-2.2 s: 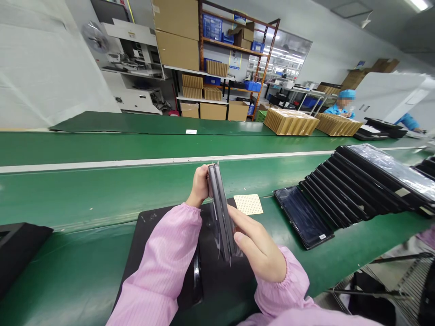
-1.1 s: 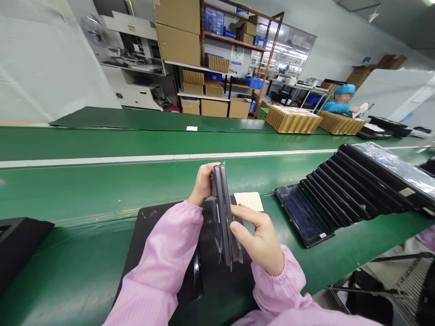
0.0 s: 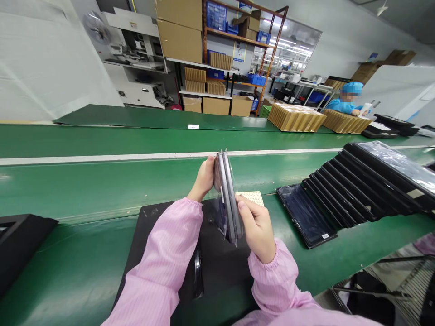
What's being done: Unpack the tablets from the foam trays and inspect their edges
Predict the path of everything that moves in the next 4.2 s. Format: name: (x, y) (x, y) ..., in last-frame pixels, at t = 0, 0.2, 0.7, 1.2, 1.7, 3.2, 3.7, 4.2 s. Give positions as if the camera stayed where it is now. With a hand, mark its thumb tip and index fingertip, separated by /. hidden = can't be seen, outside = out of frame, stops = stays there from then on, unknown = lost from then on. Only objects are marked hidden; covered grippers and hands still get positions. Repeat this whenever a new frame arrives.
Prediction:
gray tablet in clear protective film: (224, 197) (224, 198) (219, 192) (216, 190) (218, 210) (226, 237) (230, 221) (216, 198)
gray tablet in clear protective film: (230, 195) (230, 197) (225, 191) (223, 188) (224, 208) (236, 237) (246, 219) (223, 193)
right hand: (235, 201)/(219, 194) (228, 214)/(220, 194) (233, 206)/(217, 187) (233, 205)/(217, 188) (223, 235)/(218, 204) (234, 246)/(225, 205) (229, 247)/(231, 194) (228, 244)/(217, 209)

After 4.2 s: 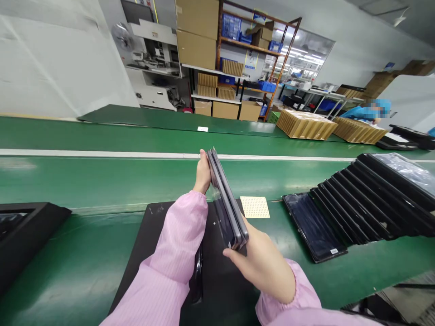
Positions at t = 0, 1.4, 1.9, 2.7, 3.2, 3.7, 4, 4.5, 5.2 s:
gray tablet in clear protective film: (222, 201) (225, 206) (227, 205) (233, 204) (235, 206) (234, 214) (235, 219) (235, 220) (239, 234)
gray tablet in clear protective film: (230, 197) (232, 202) (233, 202) (245, 198) (246, 202) (243, 213) (243, 217) (243, 220) (248, 235)
left hand: (201, 144)/(213, 160) (211, 147)/(221, 163) (213, 148)/(220, 165) (225, 152)/(227, 164) (226, 152)/(229, 163) (227, 153)/(234, 165) (229, 155)/(235, 167) (230, 154)/(237, 169) (240, 163)/(247, 176)
right hand: (232, 249)/(223, 212) (234, 283)/(224, 221) (237, 283)/(225, 228) (251, 264)/(253, 240) (256, 252)/(255, 240) (235, 271)/(226, 217) (233, 275)/(226, 197) (233, 277)/(226, 200) (241, 225)/(252, 181)

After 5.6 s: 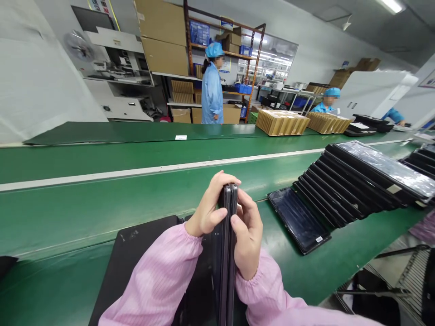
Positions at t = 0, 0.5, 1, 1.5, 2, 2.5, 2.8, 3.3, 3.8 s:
gray tablet in clear protective film: (224, 254) (220, 261) (221, 263) (227, 271) (232, 265) (211, 228) (194, 233) (192, 231) (192, 235)
gray tablet in clear protective film: (232, 254) (228, 261) (229, 264) (236, 271) (244, 267) (222, 221) (204, 225) (202, 225) (202, 229)
left hand: (228, 212)/(239, 186) (228, 225)/(233, 185) (232, 238)/(239, 190) (242, 229)/(248, 206) (221, 202)/(235, 185) unknown
right hand: (232, 214)/(235, 192) (227, 217)/(230, 193) (231, 219)/(233, 200) (239, 219)/(240, 198) (235, 226)/(231, 187) (222, 256)/(229, 203) (201, 268)/(194, 213) (178, 296)/(191, 213) (203, 278)/(196, 216)

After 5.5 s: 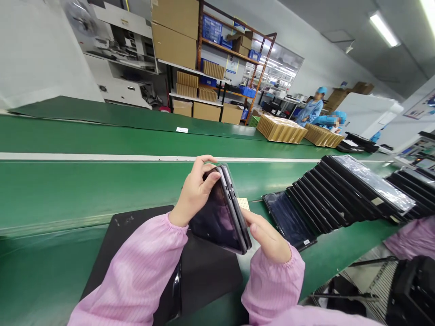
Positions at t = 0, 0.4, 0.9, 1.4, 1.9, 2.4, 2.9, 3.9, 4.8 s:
gray tablet in clear protective film: (217, 212) (218, 211) (218, 211) (218, 213) (218, 224) (217, 243) (215, 252) (218, 255) (201, 221)
gray tablet in clear protective film: (237, 205) (241, 204) (243, 205) (242, 207) (235, 221) (230, 242) (227, 250) (236, 259) (209, 216)
left hand: (221, 171)/(216, 166) (227, 169)/(220, 170) (229, 168)/(220, 172) (227, 170)/(218, 174) (223, 173)/(225, 169) (223, 187)/(232, 194) (222, 187)/(225, 202) unknown
right hand: (249, 226)/(221, 205) (249, 215)/(224, 211) (250, 215)/(226, 215) (249, 222)/(224, 217) (229, 244)/(221, 217) (211, 253)/(215, 204) (207, 252)/(216, 213) (222, 250)/(228, 234) (210, 287)/(203, 225)

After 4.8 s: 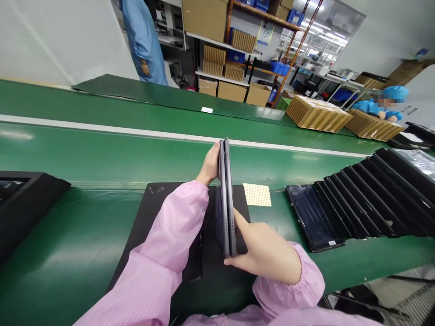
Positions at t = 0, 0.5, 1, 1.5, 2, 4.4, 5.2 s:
gray tablet in clear protective film: (223, 201) (229, 201) (231, 202) (234, 214) (197, 241) hidden (169, 232)
gray tablet in clear protective film: (230, 198) (243, 198) (244, 198) (249, 214) (223, 238) (177, 216) (244, 224)
right hand: (228, 263)/(225, 206) (250, 263)/(234, 225) (244, 259)/(241, 237) (240, 244)/(241, 231) (242, 219)/(227, 221) (164, 276)/(164, 283) (279, 238)/(278, 236)

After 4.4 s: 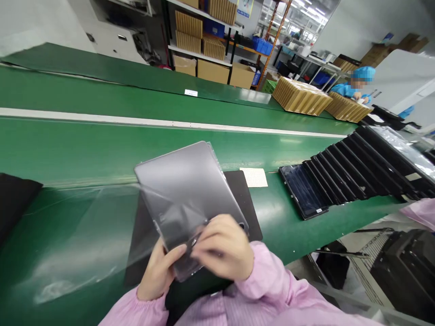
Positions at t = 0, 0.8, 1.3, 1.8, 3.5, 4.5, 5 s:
gray tablet in clear protective film: hidden (180, 218) (168, 217) (157, 217) (169, 214) (168, 207) (158, 228)
gray tablet in clear protective film: (188, 201) (249, 202) (241, 205) (236, 208) stops
left hand: (188, 239)/(187, 229) (177, 237)/(174, 228) unknown
right hand: (189, 253)/(190, 260) (283, 210)/(281, 209) (233, 235)/(217, 231) (225, 250)/(209, 240) outside (170, 229)/(169, 222) (215, 214)/(205, 207)

